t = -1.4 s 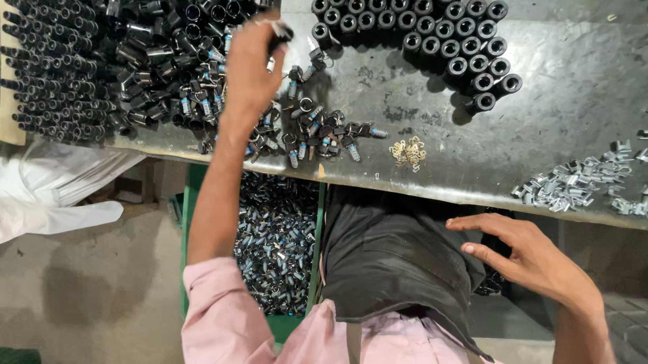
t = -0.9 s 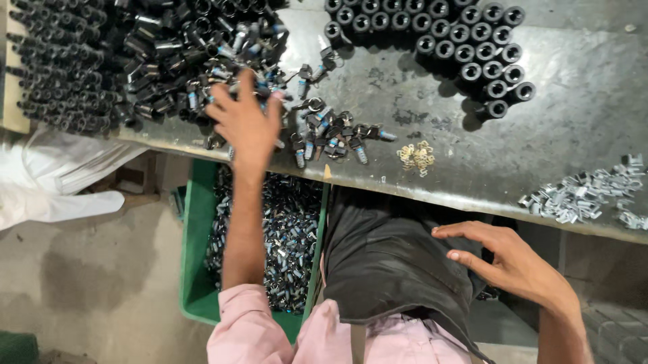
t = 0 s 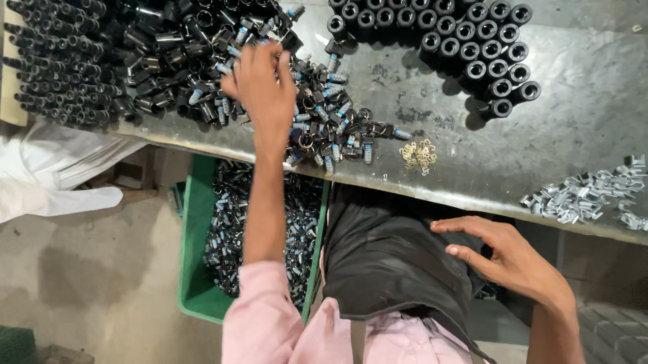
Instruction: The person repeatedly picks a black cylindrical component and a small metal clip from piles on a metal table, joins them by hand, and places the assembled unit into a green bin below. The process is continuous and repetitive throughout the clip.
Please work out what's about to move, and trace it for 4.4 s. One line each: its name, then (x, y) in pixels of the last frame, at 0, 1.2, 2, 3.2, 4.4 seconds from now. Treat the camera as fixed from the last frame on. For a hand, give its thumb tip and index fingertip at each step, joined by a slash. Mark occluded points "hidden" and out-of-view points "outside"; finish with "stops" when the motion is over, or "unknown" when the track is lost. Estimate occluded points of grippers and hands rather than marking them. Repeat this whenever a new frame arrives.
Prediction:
black cylindrical housing: (430, 43) (430, 43) (430, 43) (430, 43) (428, 143)
grey-blue lock core with key: (396, 132) (404, 134) (397, 169) (453, 177) (437, 146)
left hand: (290, 65)/(281, 56) (394, 140)/(404, 122) (386, 173)/(394, 164) (433, 183)/(438, 181) (417, 157)/(438, 138)
right hand: (450, 253)/(437, 226) (388, 184)/(401, 148) (428, 172)/(432, 168) (452, 181)/(461, 179) (438, 160)/(440, 143)

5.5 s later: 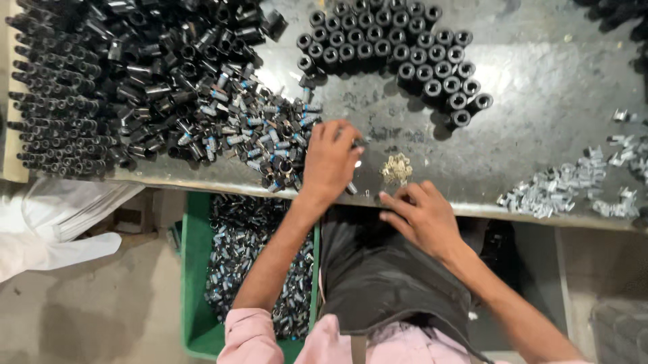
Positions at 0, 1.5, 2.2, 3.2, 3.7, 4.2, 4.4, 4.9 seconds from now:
black cylindrical housing: (407, 72) (407, 72) (421, 145) hidden hidden hidden hidden hidden
grey-blue lock core with key: (356, 145) (457, 160) (440, 172) hidden hidden hidden hidden hidden
grey-blue lock core with key: hidden hidden hidden hidden (307, 121) (363, 167) (376, 175) (397, 170)
small brass clip: hidden hidden hidden hidden hidden hidden (388, 182) (402, 167)
left hand: (358, 151)/(354, 136) (421, 129)/(417, 124) (410, 158)/(418, 142) (311, 133)/(310, 124) (316, 129)/(306, 119) (354, 168)/(362, 161) (365, 173)/(375, 166) (390, 178)/(395, 169)
right hand: (387, 219)/(384, 201) (461, 160)/(447, 152) (420, 168)/(423, 154) (448, 241)/(440, 216) (371, 215)/(374, 179) (383, 212)/(385, 203) (394, 186)/(397, 177) (407, 173)/(414, 165)

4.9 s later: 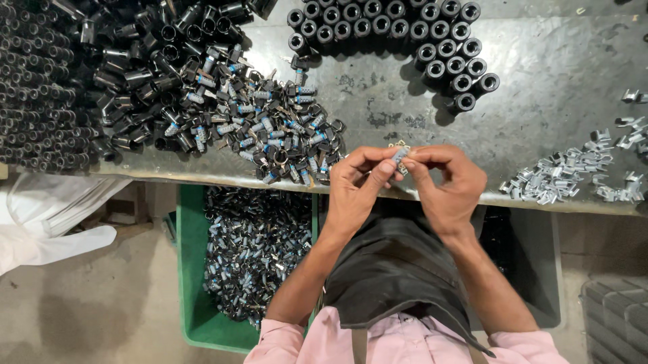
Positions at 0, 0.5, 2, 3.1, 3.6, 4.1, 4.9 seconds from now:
black cylindrical housing: (434, 71) (441, 83) hidden hidden hidden hidden hidden
black cylindrical housing: (464, 103) (464, 103) (464, 103) (464, 103) (464, 103) (464, 103) (400, 157)
grey-blue lock core with key: (399, 157) (496, 143) hidden hidden hidden hidden hidden
grey-blue lock core with key: hidden hidden hidden (390, 171) (432, 169) (502, 177) (442, 157)
left hand: (391, 166)/(397, 155) (440, 102)/(441, 75) (311, 99)/(297, 94) (381, 169)/(387, 163) (421, 176)/(424, 166) (471, 160)/(464, 152) (411, 169)/(416, 146)
right hand: (410, 160)/(418, 152) (510, 138)/(488, 134) (464, 232)/(458, 207) (410, 169)/(417, 163) (441, 171)/(451, 166) (523, 179)/(498, 168) (449, 164)/(450, 153)

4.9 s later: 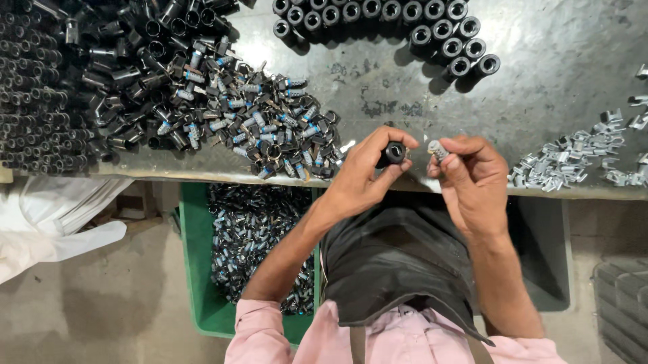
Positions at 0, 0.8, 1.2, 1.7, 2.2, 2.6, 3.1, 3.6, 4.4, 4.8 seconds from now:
black cylindrical housing: (393, 154) (475, 211) hidden hidden hidden hidden hidden hidden hidden hidden
black cylindrical housing: (420, 37) (420, 37) (420, 37) (420, 37) (420, 37) (420, 37) (421, 36) (394, 127) (480, 223) hidden
grey-blue lock core with key: (438, 152) (490, 200) hidden hidden hidden hidden hidden hidden hidden hidden
grey-blue lock core with key: hidden hidden hidden (273, 135) (350, 161) (379, 159) (464, 137) (423, 132) (492, 207) hidden
left hand: (405, 165)/(409, 141) (439, 231)/(443, 192) (295, 132)/(295, 122) (291, 136)/(285, 132) (339, 155)/(354, 146) (370, 166)/(375, 156) (422, 58)/(417, 37) (394, 146)/(409, 119) (432, 230)/(437, 193) (342, 177)/(330, 163)
right hand: (445, 158)/(446, 147) (473, 218)/(479, 190) (380, 190)/(375, 169) (356, 191)/(367, 144) (384, 182)/(377, 173) (391, 162)/(399, 154) (467, 138)/(453, 131) (423, 139)/(424, 121) (487, 215)/(486, 186) (372, 193)/(370, 166)

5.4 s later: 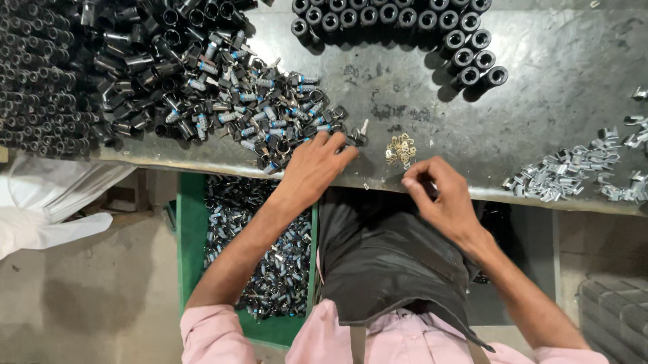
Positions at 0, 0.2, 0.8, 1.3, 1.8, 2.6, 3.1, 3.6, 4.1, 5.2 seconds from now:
black cylindrical housing: (301, 28) (301, 28) (301, 28) (301, 28) (340, 91) hidden hidden hidden hidden hidden
grey-blue lock core with key: hidden (359, 142) (389, 155) (417, 164) (422, 159) (413, 170) hidden hidden hidden hidden
grey-blue lock core with key: hidden hidden hidden hidden hidden hidden hidden (315, 114) (362, 163) (380, 182)
small brass clip: (404, 176) (406, 164) (397, 155) hidden hidden hidden hidden hidden hidden hidden
left hand: (339, 165)/(352, 153) (352, 147)/(358, 136) (378, 153)/(392, 150) (396, 141)/(392, 146) (347, 94)/(340, 75) (396, 191)/(408, 164) (299, 77)/(302, 66) (320, 126)/(319, 120) (362, 165)/(359, 145) (379, 186)/(384, 158)
right hand: (407, 185)/(410, 179) (410, 172)/(410, 162) (400, 156)/(411, 149) (426, 158)/(416, 149) (416, 158)/(406, 149) (408, 189)/(416, 177) (408, 193)/(404, 171) (372, 202)/(370, 184) (396, 169)/(393, 160) (428, 166)/(427, 154)

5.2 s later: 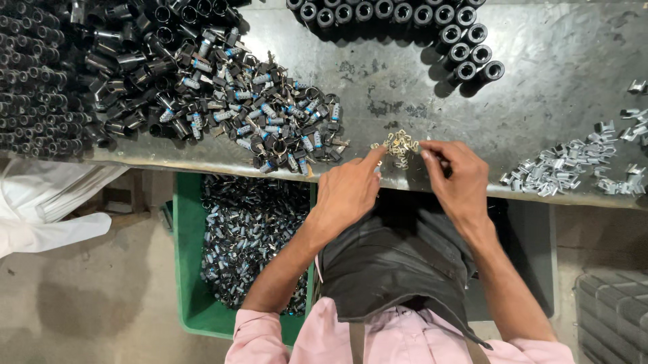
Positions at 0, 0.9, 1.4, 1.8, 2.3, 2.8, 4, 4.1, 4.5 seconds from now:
black cylindrical housing: (465, 72) (465, 72) (465, 72) (471, 64) (417, 129) hidden hidden hidden hidden
grey-blue lock core with key: (377, 171) (409, 156) (443, 152) (497, 152) (446, 141) (445, 155) hidden hidden hidden
left hand: (376, 175)/(381, 146) (400, 159)/(411, 151) (436, 155)/(438, 154) (466, 91)/(477, 70) (422, 142)/(430, 120) (408, 147)/(421, 131) (359, 146)/(362, 136) (362, 147)/(370, 139) (365, 147)/(374, 138)
right hand: (426, 154)/(424, 142) (421, 156)/(429, 153) (450, 154)/(450, 144) (513, 144)/(499, 139) (453, 150)/(445, 130) (426, 153)/(434, 145) (403, 191)/(399, 175) (407, 190)/(407, 182) (413, 163)/(415, 156)

